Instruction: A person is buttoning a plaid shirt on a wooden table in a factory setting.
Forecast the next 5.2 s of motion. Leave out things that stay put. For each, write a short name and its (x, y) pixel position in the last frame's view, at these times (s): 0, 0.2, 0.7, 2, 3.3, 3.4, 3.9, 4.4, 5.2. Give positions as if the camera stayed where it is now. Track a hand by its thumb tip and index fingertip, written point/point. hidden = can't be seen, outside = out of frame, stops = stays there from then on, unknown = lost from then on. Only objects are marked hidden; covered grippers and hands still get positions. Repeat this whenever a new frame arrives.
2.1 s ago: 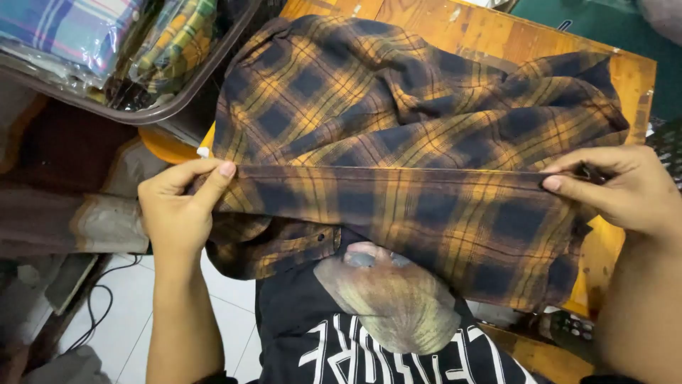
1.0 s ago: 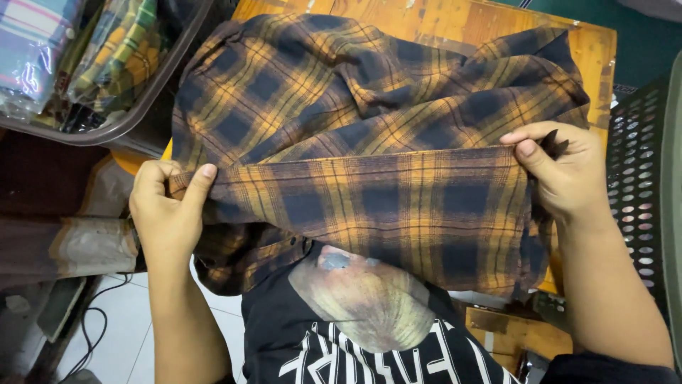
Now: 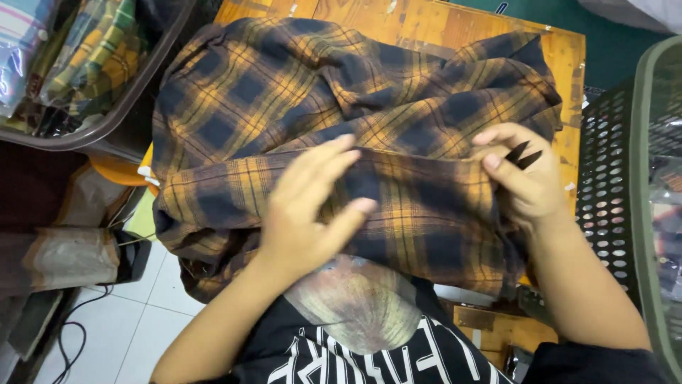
small black thread snips: (521, 158) (485, 173) (460, 196) (458, 190) (468, 179) (471, 180) (476, 176) (486, 194) hidden
left hand: (372, 202)/(359, 154) (451, 220)/(432, 146) (396, 192)/(389, 198) (417, 217)/(391, 224) (397, 211)/(408, 208) (398, 209)/(408, 202) (386, 198)/(388, 186) (386, 230)/(400, 203) (394, 228)/(389, 196)
right hand: (484, 159)/(479, 141) (451, 178)/(447, 157) (430, 229)/(430, 209) (420, 199)/(424, 208) (434, 172)/(428, 182) (438, 176)/(437, 191) (431, 179)/(439, 181) (451, 185)/(453, 176) (479, 193)/(465, 194)

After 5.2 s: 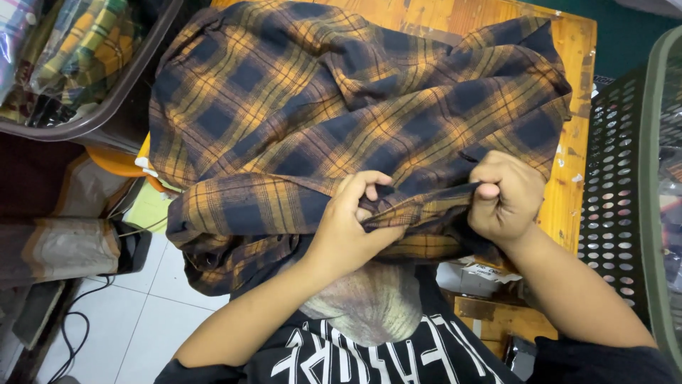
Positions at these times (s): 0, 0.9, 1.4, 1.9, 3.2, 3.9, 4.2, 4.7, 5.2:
left hand: (396, 225)/(392, 191) (389, 219)/(404, 204) (388, 202)/(403, 201) (398, 220)/(392, 226) (398, 213)/(385, 245) (383, 210)/(391, 232) (383, 210)/(392, 234) (385, 213)/(391, 232) (393, 218)/(393, 240)
right hand: (485, 189)/(469, 190) (429, 194)/(429, 177) (413, 188)/(428, 179) (477, 133)/(472, 148) (400, 223)/(453, 235) (414, 204)/(462, 226) (401, 218)/(440, 242) (418, 204)/(461, 231) (413, 212)/(469, 232)

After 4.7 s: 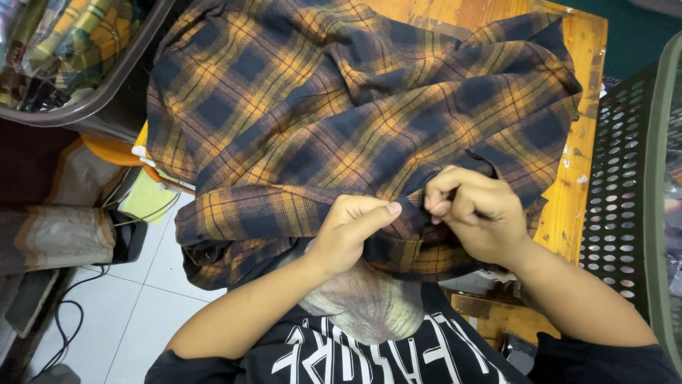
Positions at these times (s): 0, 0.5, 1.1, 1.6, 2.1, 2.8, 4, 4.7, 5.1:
left hand: (391, 209)/(396, 228) (399, 214)/(399, 237) (399, 215)/(394, 240) (401, 204)/(408, 208) (364, 193)/(373, 178) (336, 201)/(333, 183) (319, 207)/(317, 194) (227, 166)/(252, 180) (254, 177)/(263, 202)
right hand: (426, 201)/(469, 230) (422, 209)/(478, 231) (447, 182)/(482, 217) unknown

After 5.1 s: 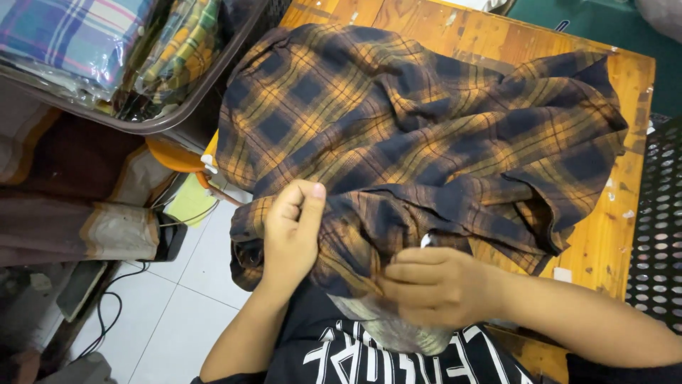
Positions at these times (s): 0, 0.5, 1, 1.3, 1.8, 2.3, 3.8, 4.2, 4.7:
small black thread snips: hidden hidden hidden (453, 204) hidden hidden hidden hidden (441, 220)
left hand: (317, 187)/(322, 210) (349, 199)/(358, 215) (357, 207)/(369, 231) (394, 260)/(386, 229) (383, 237)/(378, 234) (369, 223)/(367, 224) (401, 248)/(393, 231) (402, 248)/(393, 231) (390, 238)/(381, 225)
right hand: (388, 302)/(406, 304) (387, 245)/(432, 250) (424, 198)/(453, 234) (430, 191)/(451, 214) (401, 244)/(444, 264) (388, 261)/(411, 285) (404, 236)/(450, 258) (405, 219)/(451, 246) (443, 227)/(421, 214)

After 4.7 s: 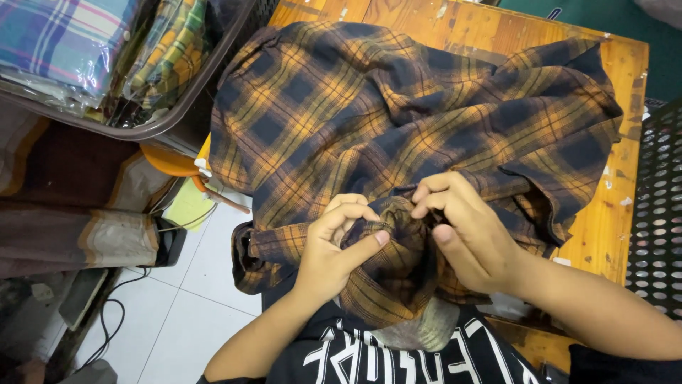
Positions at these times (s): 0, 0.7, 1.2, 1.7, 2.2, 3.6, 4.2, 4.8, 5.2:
small black thread snips: (436, 217) (392, 225) (392, 224) (422, 224) (428, 236) (437, 223) (422, 258) (440, 217) (397, 227)
left hand: (385, 236)/(376, 223) (383, 234)/(382, 223) (385, 237)/(382, 225) (374, 227)/(378, 221) (390, 238)/(385, 218) (390, 239)/(392, 231) (391, 240)/(392, 228) (388, 238)/(389, 232) (383, 232)/(386, 226)
right hand: (437, 224)/(416, 211) (398, 233)/(399, 223) (398, 228)/(397, 227) (395, 240)/(402, 212) (398, 229)/(395, 230) (405, 219)/(401, 225) (409, 233)/(403, 231) (428, 231)/(416, 211) (395, 231)/(397, 223)

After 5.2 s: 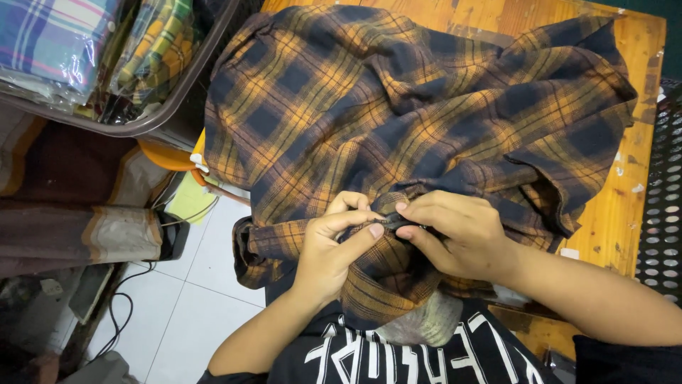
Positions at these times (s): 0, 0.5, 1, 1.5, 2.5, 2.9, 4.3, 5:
small black thread snips: (396, 222) (396, 222) (395, 222) (396, 222) (394, 223) (394, 222) (425, 210) (421, 212)

